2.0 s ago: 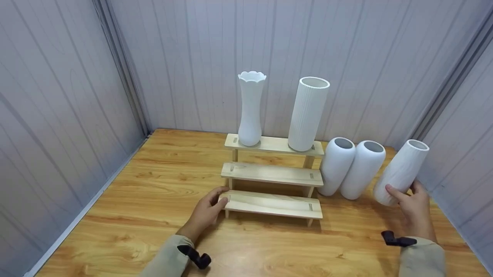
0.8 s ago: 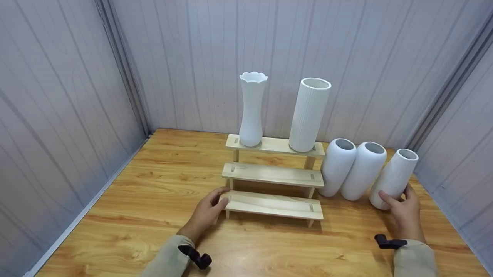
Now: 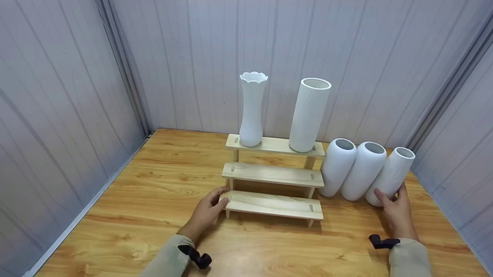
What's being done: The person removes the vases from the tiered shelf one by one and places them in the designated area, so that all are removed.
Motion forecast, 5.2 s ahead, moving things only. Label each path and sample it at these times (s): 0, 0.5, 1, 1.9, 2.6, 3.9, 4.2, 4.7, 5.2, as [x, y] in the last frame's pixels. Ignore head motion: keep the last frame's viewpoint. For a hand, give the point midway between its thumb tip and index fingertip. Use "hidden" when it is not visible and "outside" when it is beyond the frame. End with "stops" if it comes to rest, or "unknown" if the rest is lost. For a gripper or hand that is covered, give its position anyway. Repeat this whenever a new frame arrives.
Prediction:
right hand: [385, 180] [386, 178] [385, 177] [406, 160] [380, 142] [325, 118] [315, 116] [305, 117] [304, 119]

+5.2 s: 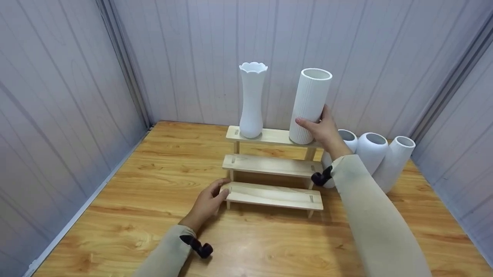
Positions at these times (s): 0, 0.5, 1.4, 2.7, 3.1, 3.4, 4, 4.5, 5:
white ribbed cylindrical vase: [309, 107] [312, 110] [319, 117] [344, 139] [350, 149] [352, 157] [349, 170] [346, 179] [345, 182]

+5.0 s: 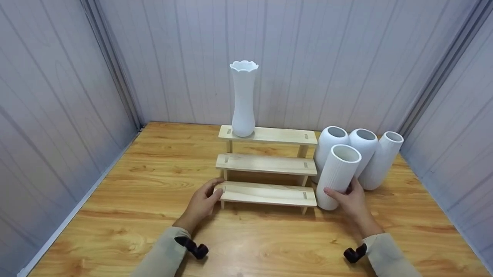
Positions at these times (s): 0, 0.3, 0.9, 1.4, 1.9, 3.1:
right hand: [332, 178] [332, 177] [332, 176] [333, 177] [343, 162] [315, 107]

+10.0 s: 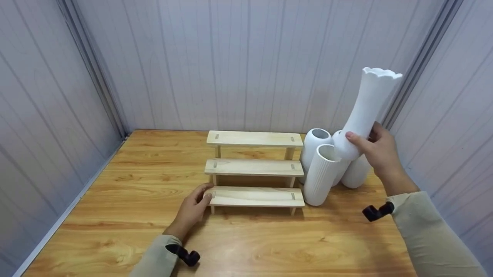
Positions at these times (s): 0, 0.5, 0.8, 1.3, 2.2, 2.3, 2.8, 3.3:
white scalloped-rim vase: hidden [380, 122] [375, 133] [366, 150] [353, 169] [353, 170] [347, 176] [347, 176]

